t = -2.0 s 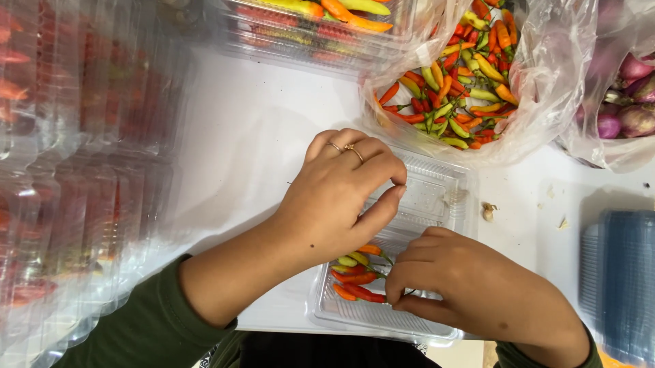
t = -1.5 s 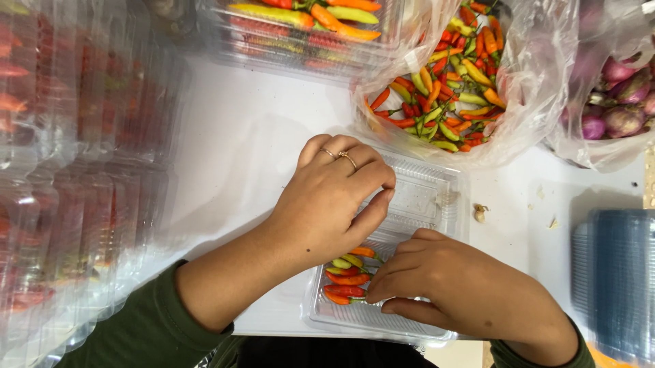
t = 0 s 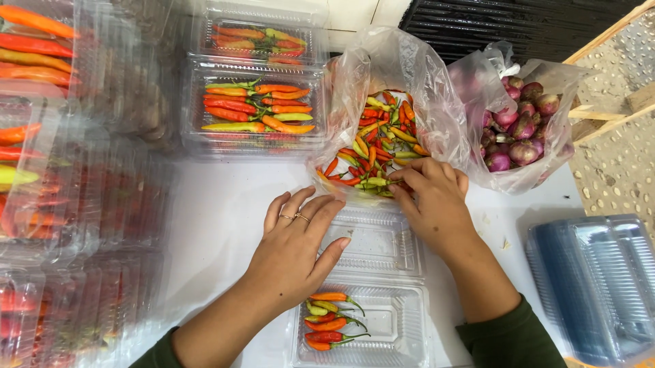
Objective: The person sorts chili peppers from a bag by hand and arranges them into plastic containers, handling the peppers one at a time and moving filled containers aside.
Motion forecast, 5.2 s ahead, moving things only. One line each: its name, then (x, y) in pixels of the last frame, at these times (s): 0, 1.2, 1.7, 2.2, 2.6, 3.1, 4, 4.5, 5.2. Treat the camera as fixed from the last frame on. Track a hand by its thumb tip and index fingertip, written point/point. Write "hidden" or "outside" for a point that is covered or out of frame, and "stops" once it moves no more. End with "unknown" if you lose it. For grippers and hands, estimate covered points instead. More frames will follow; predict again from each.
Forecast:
yellow-orange chili pepper: hidden (369, 228) (373, 232) (377, 236) (368, 274) (320, 346) (325, 339) stops
small orange chili pepper: hidden (378, 221) (406, 167) (353, 232) (308, 237) (304, 241) (318, 237) (348, 249) (352, 252)
left hand: (344, 240)/(342, 204) (361, 256)/(343, 238) (359, 248)/(348, 238) (353, 242)/(346, 236) (326, 239)/(321, 238) (327, 246)/(323, 243) (336, 244)/(332, 240) (355, 256)/(354, 246) (354, 258)/(351, 252)
right hand: (393, 187)/(390, 178) (371, 226)/(362, 204) (415, 174)/(427, 162) (372, 243)/(375, 214) (357, 292)/(356, 269) (320, 356)/(333, 345) (376, 267)/(373, 257) (365, 265)/(365, 239) (373, 266)/(371, 241)

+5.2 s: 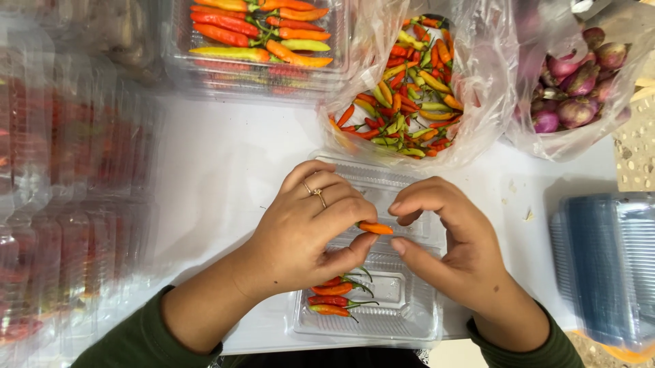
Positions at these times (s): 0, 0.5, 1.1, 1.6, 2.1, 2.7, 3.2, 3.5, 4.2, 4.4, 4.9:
small orange chili pepper: (377, 228) (413, 271) (408, 268) stops
light green chili pepper: hidden hidden hidden hidden (415, 200) (391, 268) (399, 292) (400, 278) stops
left hand: (372, 230)/(369, 224) (383, 244)/(380, 212) (378, 232)/(372, 228) (360, 200)/(357, 157) (355, 196)/(355, 167) (379, 245)/(372, 220) (379, 245)/(372, 218) (379, 244)/(371, 218) (379, 248)/(372, 221) (379, 248)/(371, 221) (357, 195)/(352, 151)
right hand: (393, 240)/(394, 212) (415, 278)/(414, 271) (411, 273)/(423, 259) (429, 130)/(410, 119) (423, 215)/(419, 193) (402, 277)/(402, 268) (408, 300)/(413, 294) (404, 287)/(407, 276) (402, 284)/(404, 274) (402, 286)/(402, 274) (428, 142)/(414, 125)

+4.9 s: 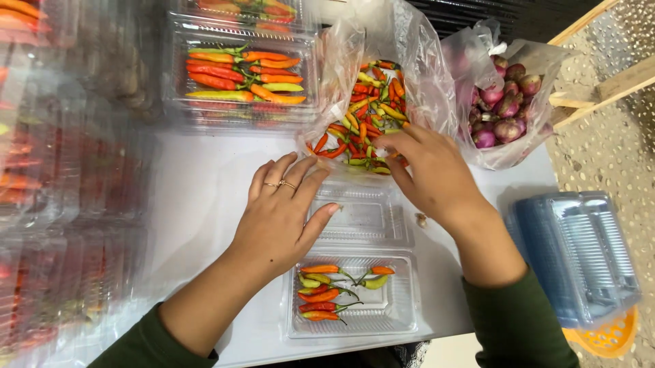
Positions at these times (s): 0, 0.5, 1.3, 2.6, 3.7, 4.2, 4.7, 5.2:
red chili pepper: hidden (347, 131) (377, 290) (378, 296) stops
long yellow chili pepper: hidden hidden hidden hidden (385, 276) (379, 281) (370, 288) (370, 289)
left hand: (333, 207)/(327, 170) (334, 211)/(325, 181) (344, 229)/(345, 218) (330, 202)/(322, 179) (332, 204)/(330, 193) stops
right hand: (391, 160)/(377, 146) (363, 144)/(361, 128) (368, 306)/(372, 292) (392, 124)/(390, 108) (384, 292)/(376, 278) (394, 284)/(387, 280) (401, 296)/(390, 289) (383, 292)/(385, 285)

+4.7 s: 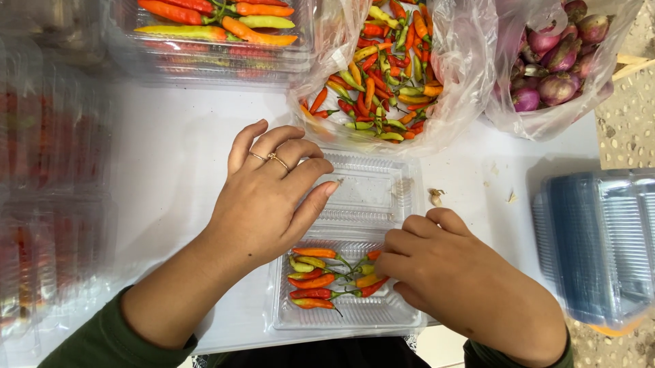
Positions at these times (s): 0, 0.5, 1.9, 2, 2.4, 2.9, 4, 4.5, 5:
orange chili pepper: hidden hidden hidden hidden hidden hidden (385, 305) (375, 299) (371, 302)
left hand: (330, 185)/(327, 171) (331, 186)/(326, 172) (324, 179)/(321, 161) (322, 175)/(322, 145) (326, 178)/(323, 140) (328, 178)/(325, 142) (331, 188)/(332, 169) stops
right hand: (404, 286)/(391, 279) (383, 280)/(387, 273) (414, 160)/(421, 153) (429, 115)/(414, 102) (366, 14)/outside (323, 54)/(323, 22) (383, 327)/(384, 304) (383, 309)/(384, 283) (382, 291)/(382, 275)

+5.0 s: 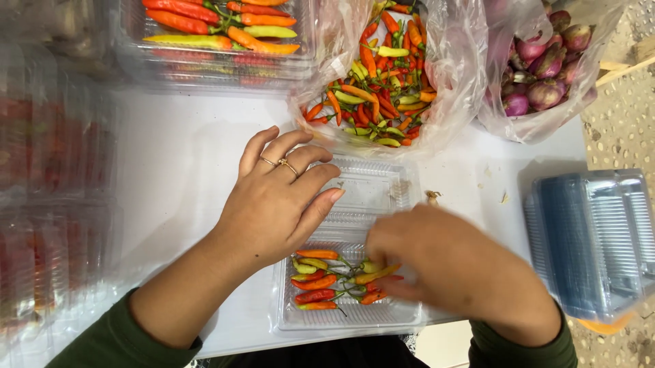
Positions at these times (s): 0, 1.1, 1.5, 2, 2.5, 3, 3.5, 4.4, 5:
small red chili pepper: hidden (400, 133) (381, 293) (378, 296) (374, 297) (386, 302) stops
small green chili pepper: hidden hidden hidden hidden hidden hidden (393, 140) (389, 253) (386, 253)
left hand: (338, 190)/(334, 175) (340, 193)/(336, 178) (334, 187)/(333, 178) (334, 187)/(332, 178) (334, 186)/(333, 178) (344, 203)/(335, 159) (342, 200)/(332, 167) stops
right hand: (384, 288)/(385, 272) (392, 134)/(395, 118) (383, 296)/(383, 279) (374, 306)/(375, 286) (364, 298)/(377, 291) (389, 127)/(390, 127) (398, 141)/(395, 131) (394, 261)/(393, 254) (388, 259)/(390, 247)

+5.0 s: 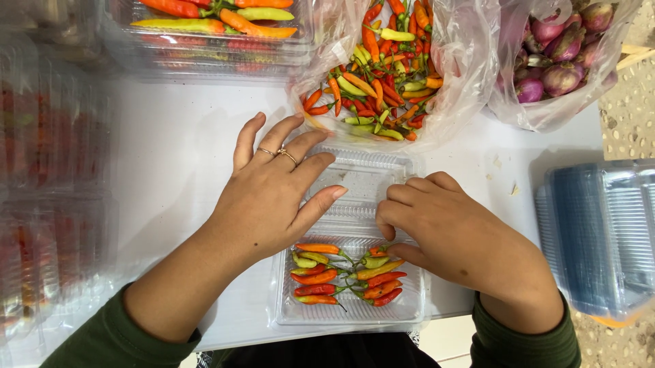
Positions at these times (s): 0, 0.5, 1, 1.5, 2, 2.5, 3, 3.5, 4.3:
clear plastic clamshell container: (352, 234) (352, 234) (336, 256) (350, 241) (354, 234) (354, 233) (356, 232) (354, 233) (362, 231)
left hand: (340, 190)/(329, 160) (323, 173)/(310, 160) (316, 166)/(303, 150) (312, 164)/(313, 129) (301, 161)/(306, 123) (299, 159)/(306, 131) (299, 160)/(300, 132) (297, 156)/(294, 138) (303, 155)/(300, 130)
right hand: (390, 254)/(392, 241) (436, 143)/(429, 133) (412, 185)/(413, 167) (426, 156)/(423, 154) (426, 149)/(424, 150) (425, 148)/(423, 148) (426, 151)/(425, 148) (426, 150)/(425, 149) (393, 151)/(404, 147)

